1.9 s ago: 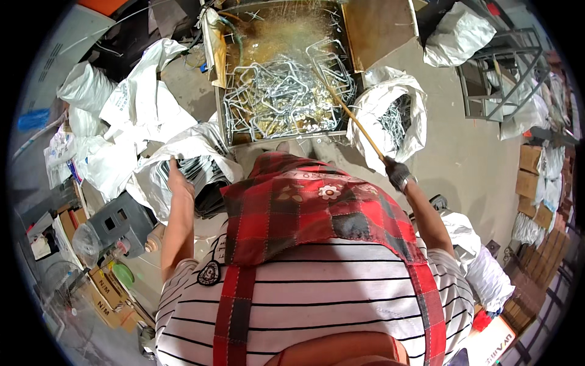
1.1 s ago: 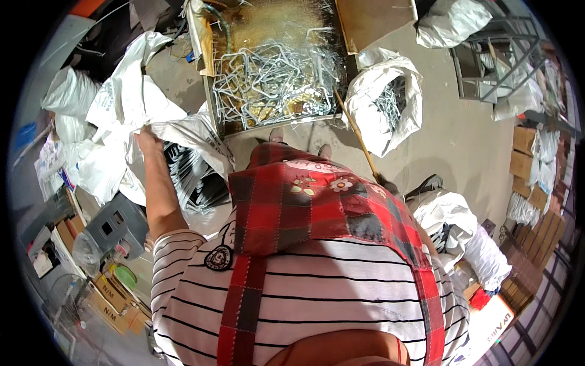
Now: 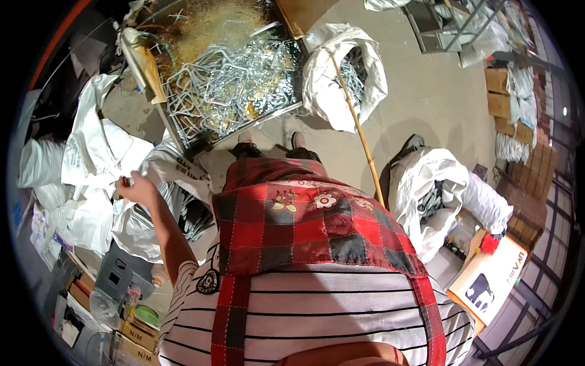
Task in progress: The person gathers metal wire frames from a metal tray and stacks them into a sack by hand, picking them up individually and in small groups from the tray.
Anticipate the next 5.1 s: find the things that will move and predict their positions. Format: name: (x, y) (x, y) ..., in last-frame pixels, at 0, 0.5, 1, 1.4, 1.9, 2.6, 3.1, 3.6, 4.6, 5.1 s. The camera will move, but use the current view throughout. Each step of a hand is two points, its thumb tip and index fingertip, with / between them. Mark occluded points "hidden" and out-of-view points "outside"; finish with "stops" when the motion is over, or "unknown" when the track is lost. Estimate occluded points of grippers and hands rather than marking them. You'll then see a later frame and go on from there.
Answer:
bamboo stick: (356, 124) (374, 99) (360, 127) stops
left hand: (133, 172)/(125, 176) (259, 165)/(251, 157) (283, 204)/(280, 200) (248, 190)/(244, 187) (243, 173)/(240, 170) (240, 145)/(234, 140) (273, 181)/(268, 184) (300, 191)/(298, 188) (322, 193)/(324, 190) (345, 203)/(359, 197)
right hand: (380, 174)/(379, 168) (390, 136)/(390, 137) (337, 128)/(335, 124) (280, 207)/(279, 203) (278, 200)/(277, 196) (261, 159)/(257, 154) (278, 181)/(270, 178) (318, 207)/(307, 200) (332, 197)/(332, 189) (415, 237)/(413, 235)

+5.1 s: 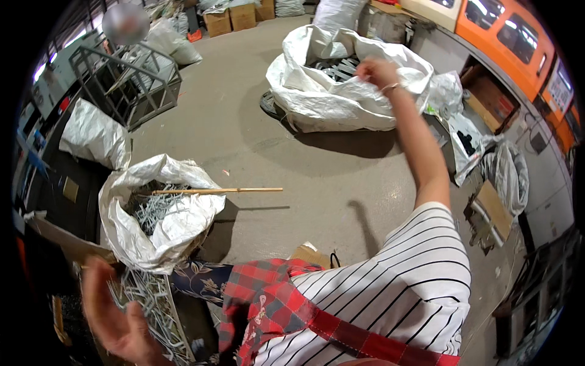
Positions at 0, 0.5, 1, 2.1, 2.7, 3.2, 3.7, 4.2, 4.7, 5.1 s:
bunch of gray wire frames: hidden hidden hidden (145, 282) (122, 342) (162, 348) (156, 333) (158, 326) (147, 310) (146, 308)
left hand: (134, 307)/(93, 275) (132, 346)/(72, 319) unknown
right hand: (364, 62)/(363, 67) (216, 153)/(222, 155) (152, 218)/(157, 219) (143, 279)/(148, 276) (130, 332)/(127, 334) (168, 339)/(170, 342) (163, 316)/(163, 319) (147, 313)/(148, 314) (147, 295)/(147, 295) (153, 296)/(153, 302)

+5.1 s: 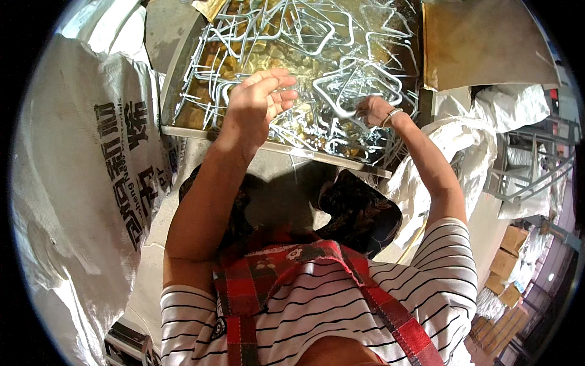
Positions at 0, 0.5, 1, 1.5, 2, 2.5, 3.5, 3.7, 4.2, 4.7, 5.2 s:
bunch of gray wire frames: (356, 90) (347, 93) (345, 98) (340, 89) (283, 74) (292, 67) (286, 59) (285, 62) (209, 58) (306, 79) (233, 62)
left hand: (272, 75)/(284, 74) (267, 78)/(277, 75) (272, 75)/(281, 73) (295, 72)/(287, 81) (273, 57)/(276, 59) (255, 48)/(275, 43) (243, 44)/(269, 38) (246, 45)/(268, 41) (184, 44)/(190, 43) (290, 64)/(306, 48) (251, 40)/(253, 35)
right hand: (368, 117)/(358, 105) (334, 73)/(345, 76) (327, 93)/(331, 92) (333, 86)/(337, 78) (308, 92)/(303, 64) (332, 78)/(308, 89) (331, 80)/(287, 92) (327, 90)/(271, 101) (377, 84)/(381, 83) (363, 50)/(354, 33) (314, 27)/(309, 13)

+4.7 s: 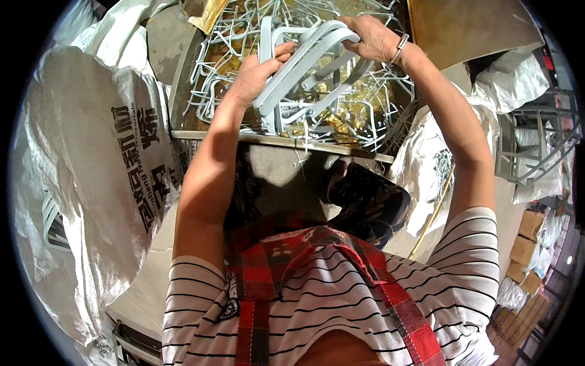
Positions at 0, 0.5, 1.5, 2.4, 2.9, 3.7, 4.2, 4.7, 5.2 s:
bunch of gray wire frames: (297, 73) (230, 65) (201, 73) (243, 76) (210, 80) (269, 67) (223, 68) (263, 60) (219, 71)
left hand: (280, 61)/(293, 46) (244, 44)/(245, 40) (236, 55)/(239, 55) (240, 45)/(251, 50) (208, 50)/(210, 52) (273, 49)/(275, 51) (228, 40)/(228, 39) (282, 55)/(277, 51) (201, 42)/(203, 43)
right hand: (346, 41)/(335, 27) (301, 28)/(295, 15) (328, 37)/(337, 35) (309, 78)/(321, 59) (393, 51)/(394, 46) (342, 86)/(332, 68) (369, 78)/(368, 68) (307, 38)/(306, 15) (302, 92)/(301, 75)

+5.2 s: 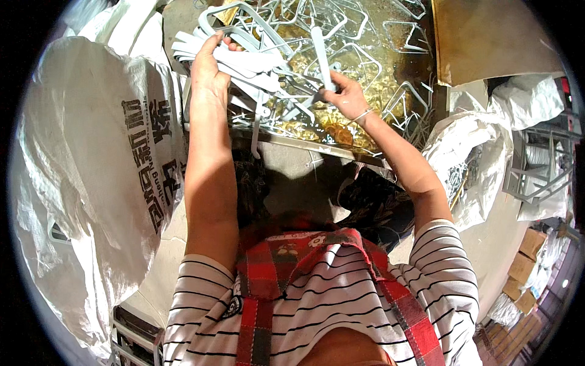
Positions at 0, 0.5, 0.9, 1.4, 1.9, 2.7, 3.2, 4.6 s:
bunch of gray wire frames: (238, 66) (230, 68) (218, 61) (248, 50) (238, 42) (266, 60) (262, 56) (291, 38)
left hand: (221, 33)/(222, 35) (201, 49)/(205, 51) (186, 45)/(190, 47) (241, 25)/(245, 31) (235, 23)/(239, 27) (274, 45)/(272, 45) (270, 45)/(272, 43) (310, 53)/(301, 44)
right hand: (322, 94)/(323, 76) (329, 108)/(322, 98) (340, 85)/(342, 90) (408, 76)/(412, 76) (439, 85)/(439, 80) (395, 56)/(407, 60) (387, 77)/(393, 79) (328, 37)/(332, 16)

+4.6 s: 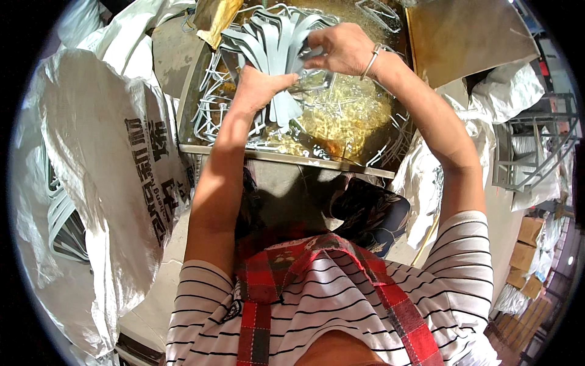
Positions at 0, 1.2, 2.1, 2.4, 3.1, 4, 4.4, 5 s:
bunch of gray wire frames: (276, 59) (240, 62) (261, 65) (273, 70) (331, 68) (296, 97) (300, 97) (285, 104)
left hand: (294, 73)/(285, 64) (223, 46)/(219, 44) (206, 49)/(222, 53) (254, 53)/(254, 53) (334, 107)/(327, 89) (273, 56)/(293, 52) (284, 66)/(302, 59) (239, 85)/(281, 59)
right hand: (309, 56)/(312, 37) (280, 109)/(281, 88) (317, 115)/(322, 108) (400, 132)/(396, 126) (376, 53)/(353, 56) (331, 156)/(317, 142) (345, 85)/(338, 74) (322, 99)/(311, 95)

